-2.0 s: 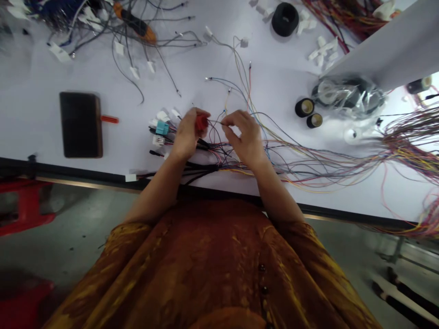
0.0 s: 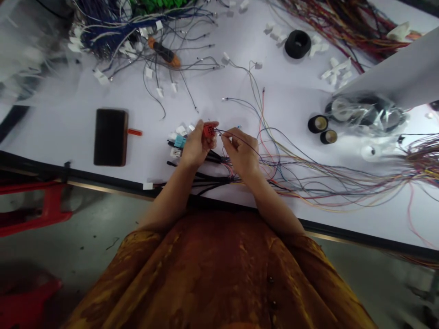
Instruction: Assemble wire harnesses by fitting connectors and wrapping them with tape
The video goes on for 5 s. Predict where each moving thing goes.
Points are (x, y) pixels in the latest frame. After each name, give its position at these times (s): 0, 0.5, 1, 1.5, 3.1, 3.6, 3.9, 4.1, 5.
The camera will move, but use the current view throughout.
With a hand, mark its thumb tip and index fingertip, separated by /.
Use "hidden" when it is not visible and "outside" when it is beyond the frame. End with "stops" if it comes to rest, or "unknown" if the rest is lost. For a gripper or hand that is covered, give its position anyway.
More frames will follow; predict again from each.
red plastic connector: (209, 132) (211, 133) (218, 139) (211, 133) (210, 133) (213, 130) stops
left hand: (201, 112)/(217, 124) (203, 113)/(217, 126) (213, 122)/(225, 131) (199, 115)/(211, 129) (198, 112)/(211, 129) (205, 114)/(214, 123) (238, 160)/(234, 157) (240, 182)/(237, 180) (238, 168)/(239, 165)
right hand: (222, 136)/(222, 142) (224, 137)/(221, 142) (227, 138)/(226, 144) (236, 180)/(230, 171) (270, 173)/(269, 173) (245, 178)/(243, 177) (240, 176)/(242, 177) (238, 178)/(243, 177) (239, 179)/(241, 172)

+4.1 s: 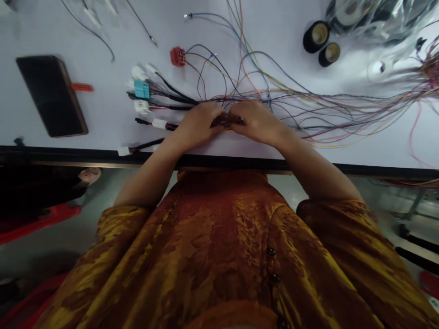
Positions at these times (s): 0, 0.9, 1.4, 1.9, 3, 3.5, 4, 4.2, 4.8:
multicolored wire harness: (268, 114) (268, 113) (269, 115) (262, 110) (268, 108) (259, 103) (256, 103) (262, 106) (266, 99)
left hand: (226, 127)/(222, 126) (221, 109)/(221, 108) (225, 106)/(223, 112) (226, 116)/(223, 117) (195, 72)/(203, 95) (234, 109)/(232, 118) unknown
right hand: (224, 126)/(231, 124) (225, 125)/(227, 119) (236, 116)/(236, 114) (250, 120)/(248, 110) (255, 121)/(252, 120) (227, 81)/(214, 76) (210, 90)/(210, 95) (202, 71)/(204, 78) (199, 49)/(200, 62)

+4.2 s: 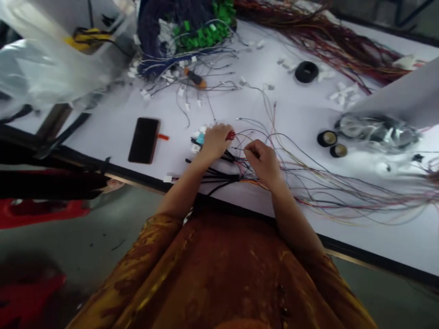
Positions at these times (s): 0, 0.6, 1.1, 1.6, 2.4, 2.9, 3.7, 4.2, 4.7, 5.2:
red plastic connector: (230, 135) (231, 135) (233, 136) (225, 135) (219, 135) (219, 134) (221, 135) (222, 133) (223, 134) (225, 135)
left hand: (228, 140)/(233, 133) (227, 127)/(231, 128) (230, 132)/(231, 130) (223, 125)/(224, 129) (216, 125)/(218, 129) (216, 125)/(216, 129) (221, 128)/(221, 127) (221, 121)/(226, 124) (225, 126)/(225, 135) (219, 122)/(227, 126)
right hand: (245, 150)/(244, 153) (246, 139)/(244, 144) (242, 142)/(240, 146) (239, 168)/(241, 153) (287, 177)/(286, 175) (335, 183)/(318, 197) (404, 135)/(379, 138) (235, 123)/(237, 126) (231, 132)/(232, 131) (234, 132)/(236, 136)

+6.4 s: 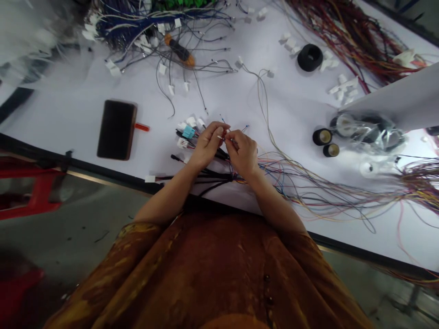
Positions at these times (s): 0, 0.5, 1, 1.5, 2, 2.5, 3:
red plastic connector: (224, 134) (219, 135) (220, 135) (219, 136) (221, 136) (225, 136) (208, 129)
left hand: (224, 127)/(230, 130) (216, 122)/(226, 126) (215, 122)/(225, 125) (217, 122)/(226, 125) (220, 126)/(227, 126) (224, 130)/(231, 130) (202, 118)/(216, 118)
right hand: (225, 138)/(225, 141) (232, 137)/(233, 142) (250, 125)/(245, 130) (231, 135)/(232, 140) (227, 134)/(227, 142) (227, 138)/(226, 143) (255, 150)/(246, 147)

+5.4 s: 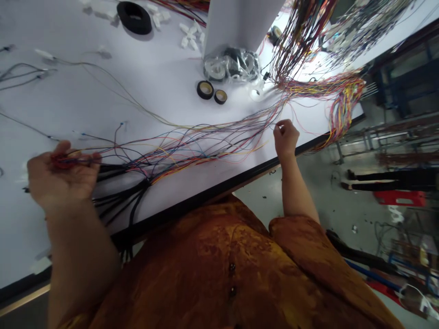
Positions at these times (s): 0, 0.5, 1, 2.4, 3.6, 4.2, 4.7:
red plastic connector: hidden (60, 162) (62, 162) (62, 154) (74, 156) (52, 159) (67, 163)
multicolored wire harness: (192, 149) (191, 148) (194, 150) (171, 151) (175, 153) (172, 160) (176, 162)
right hand: (276, 127)/(275, 128) (314, 115)/(308, 119) (313, 118)/(310, 125) (90, 152)/(93, 159) (94, 156)/(99, 163) (76, 167)/(85, 166) (63, 161)/(91, 171)

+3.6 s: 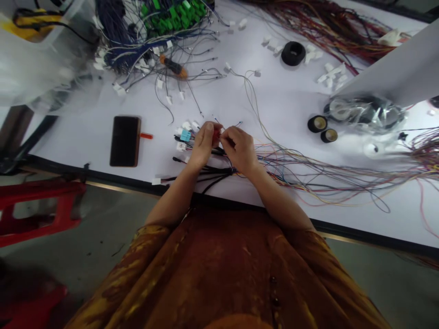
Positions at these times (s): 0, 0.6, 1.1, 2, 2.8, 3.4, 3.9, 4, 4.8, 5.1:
red plastic connector: (217, 134) (205, 130) (207, 135) (188, 138) (175, 139) (187, 133) (182, 133) (179, 131) (181, 125) (190, 134)
multicolored wire harness: (276, 167) (271, 171) (272, 175) (249, 160) (280, 166) (283, 164) (277, 166) (278, 166) (272, 166) (280, 169)
black tape roll with tan core: (317, 124) (317, 124) (317, 124) hidden (317, 123) (228, 134) (221, 140) (221, 130) (201, 139) (209, 138)
left hand: (211, 122)/(223, 129) (197, 109)/(210, 123) (201, 113)/(207, 132) (204, 143)/(201, 138) (190, 143)/(174, 138) (203, 137)/(187, 125) (198, 136)/(184, 125) (195, 133)/(182, 123) (197, 127)/(185, 117) (206, 136)/(189, 119)
right hand: (224, 139)/(223, 145) (213, 141)/(214, 142) (215, 135)/(216, 147) (215, 149)/(212, 153) (319, 128)/(312, 123) (230, 126)/(226, 121) (216, 127)/(215, 129) (216, 114)/(220, 122) (198, 159)/(193, 147) unknown

